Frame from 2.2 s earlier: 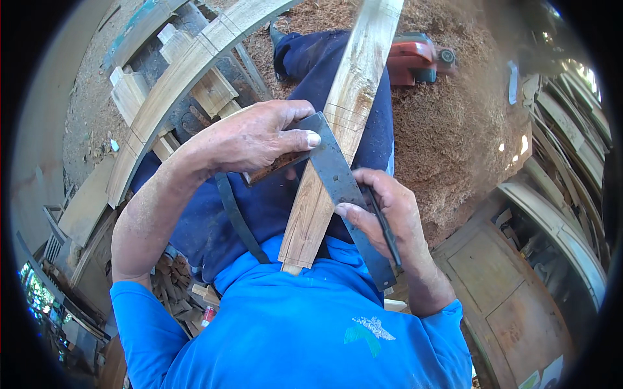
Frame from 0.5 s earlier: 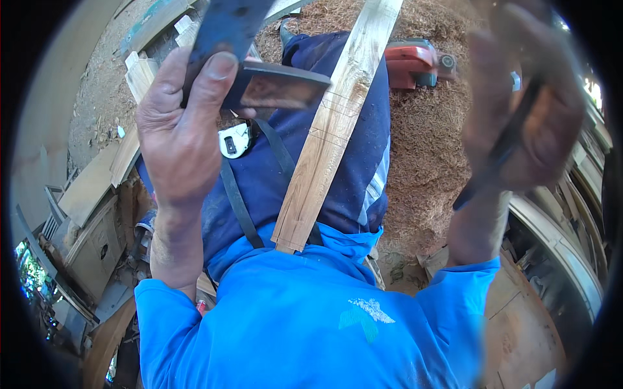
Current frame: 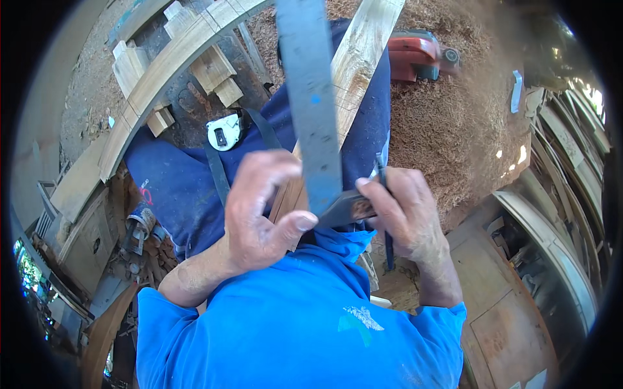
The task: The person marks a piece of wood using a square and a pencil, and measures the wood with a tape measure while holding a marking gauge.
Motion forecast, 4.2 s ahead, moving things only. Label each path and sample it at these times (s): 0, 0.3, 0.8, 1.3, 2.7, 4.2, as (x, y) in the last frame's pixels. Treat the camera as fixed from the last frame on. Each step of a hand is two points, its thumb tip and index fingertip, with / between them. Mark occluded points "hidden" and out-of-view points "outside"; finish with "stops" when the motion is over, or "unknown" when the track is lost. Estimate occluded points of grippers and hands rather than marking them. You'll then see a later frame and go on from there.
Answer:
metal try square: (321, 160) (382, 111) (321, 138) (298, 130) (300, 124) (306, 122)
black pen: (386, 214) (418, 186) (375, 210) (356, 195) (388, 198) (388, 168)
curved wooden piece with tenons: (349, 88) (340, 102) (350, 104) (342, 97) stops
left hand: (317, 215)/(296, 163) (328, 194)/(302, 123) (311, 218)/(289, 138) (301, 213)/(299, 153) (310, 204)/(305, 144) (313, 206)/(307, 142)
right hand: (370, 214)/(364, 179) (401, 179)/(408, 142) (362, 211)/(356, 175) (347, 201)/(336, 163) (360, 174)/(357, 133) (340, 166)/(341, 153)

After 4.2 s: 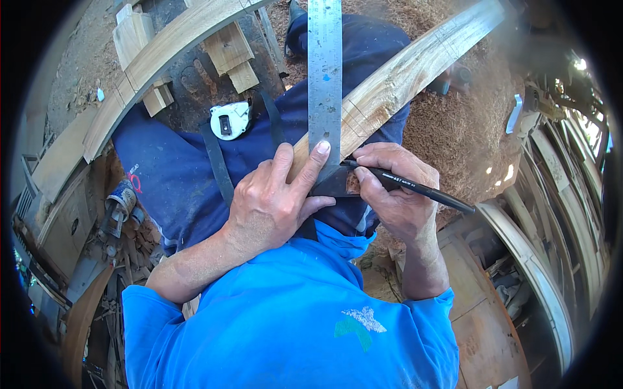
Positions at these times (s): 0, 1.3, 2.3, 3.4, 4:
black pen: (409, 185) (406, 189) (407, 157) (420, 130) (422, 117)
curved wooden piece with tenons: (370, 105) (370, 106) (378, 94) (373, 99) (374, 95)
right hand: (361, 175)/(363, 163) (354, 178)/(359, 165) (370, 129)/(373, 116) (372, 116)/(370, 108) (371, 111)/(368, 105)

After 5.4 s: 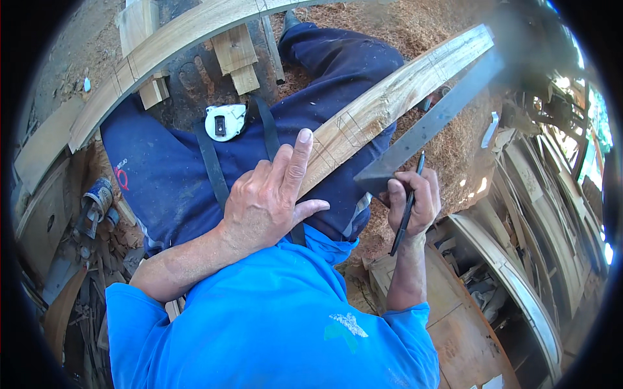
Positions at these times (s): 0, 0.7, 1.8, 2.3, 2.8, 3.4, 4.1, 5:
metal try square: (414, 141) (361, 171) (339, 184) (339, 184) (358, 168) (358, 167) (363, 188) outside
black pen: (408, 206) (353, 241) (390, 179) (397, 186) (340, 241) (336, 241) (324, 250) (233, 20)
curved wooden piece with tenons: (365, 117) (366, 120) (368, 120) (366, 121) (359, 123) (359, 121) (357, 117) (90, 34)
left hand: (314, 214)/(300, 130) (306, 210)/(312, 141) (303, 202)/(312, 147) (300, 203)/(311, 143) (306, 199)/(301, 131) (305, 196)/(301, 134) (326, 164)/(303, 144) (113, 180)/(119, 132)
right hand: (386, 177)/(400, 173) (330, 225)/(343, 213) (359, 148)/(363, 139) (363, 159)/(368, 149) (317, 225)/(325, 219) (312, 231)/(322, 221) (308, 242)/(329, 218) (214, 9)/outside

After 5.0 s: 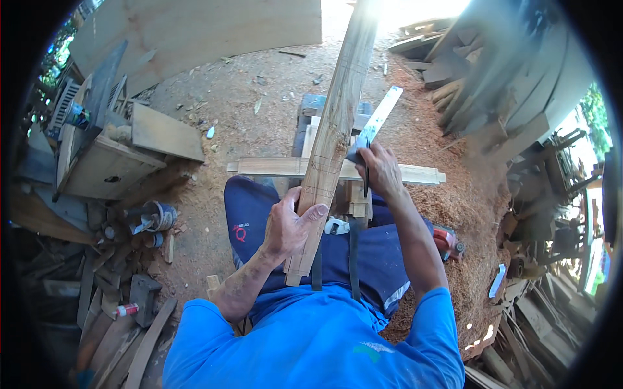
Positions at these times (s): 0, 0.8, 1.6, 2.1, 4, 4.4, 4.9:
metal try square: (372, 128) (338, 119) stops
black pen: (366, 178) (353, 157) (382, 163) (381, 179) hidden hidden hidden
curved wooden piece with tenons: (331, 141) (307, 160) (340, 186) (330, 168) (335, 171) stops
left hand: (328, 207)/(312, 194) (305, 202)/(298, 204) (289, 218)/(298, 173) (290, 176)/(291, 164) (163, 226)/(161, 228) (153, 240)/(143, 237) (144, 219)/(143, 220)
right hand: (359, 167)/(362, 154) (341, 152)/(343, 144) (378, 186)/(375, 171) (374, 184)/(369, 157) (266, 49)/(256, 57) (273, 84)/(283, 102) (263, 104)/(276, 120)

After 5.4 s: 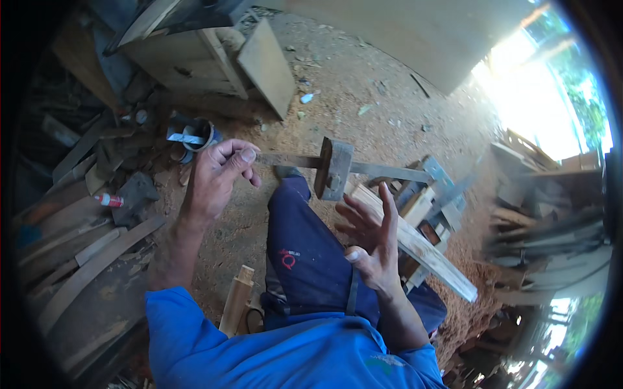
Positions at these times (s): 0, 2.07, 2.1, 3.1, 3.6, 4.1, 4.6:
wooden marking gauge: (334, 169) (474, 306) (472, 306) (426, 290) (418, 296) (430, 300) (437, 307)
left hand: (251, 151)/(259, 154) (424, 269)/(429, 262) (422, 269)/(427, 263) (413, 283)/(406, 286) (400, 285)/(404, 283) (403, 300)/(405, 295) (402, 313)/(405, 303)
right hand: (350, 249)/(381, 187) (465, 304)/(459, 282) (464, 304)/(458, 281) (420, 279)/(403, 281) (422, 285)/(408, 280) (420, 306)/(426, 283) (418, 323)/(428, 284)

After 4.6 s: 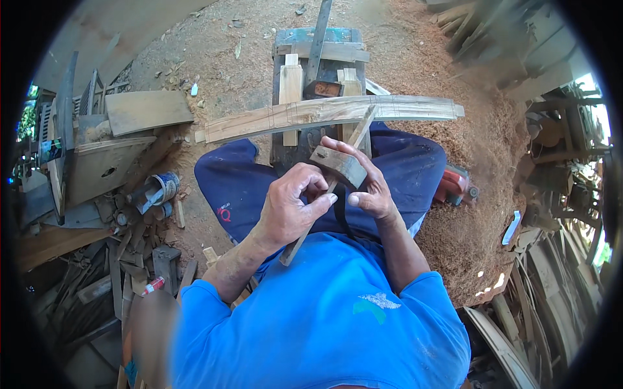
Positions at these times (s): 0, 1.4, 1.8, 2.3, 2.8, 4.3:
curved wooden piece with tenons: (326, 113) (326, 113) (326, 113) (355, 114) (436, 99) (267, 15)
wooden marking gauge: (338, 167) (287, 173) (413, 175) (463, 174) (511, 136) (520, 83)
left hand: (329, 198)/(322, 185) (290, 198)/(278, 159) (383, 159)/(376, 105) (360, 128)/(355, 99) (432, 165)/(421, 109) (232, 31)/(253, 22)
right hand: (352, 199)/(335, 144) (327, 190)/(307, 135) (425, 186)/(404, 148) (470, 177)/(476, 162) (499, 138)/(523, 131) (512, 101)/(514, 66)

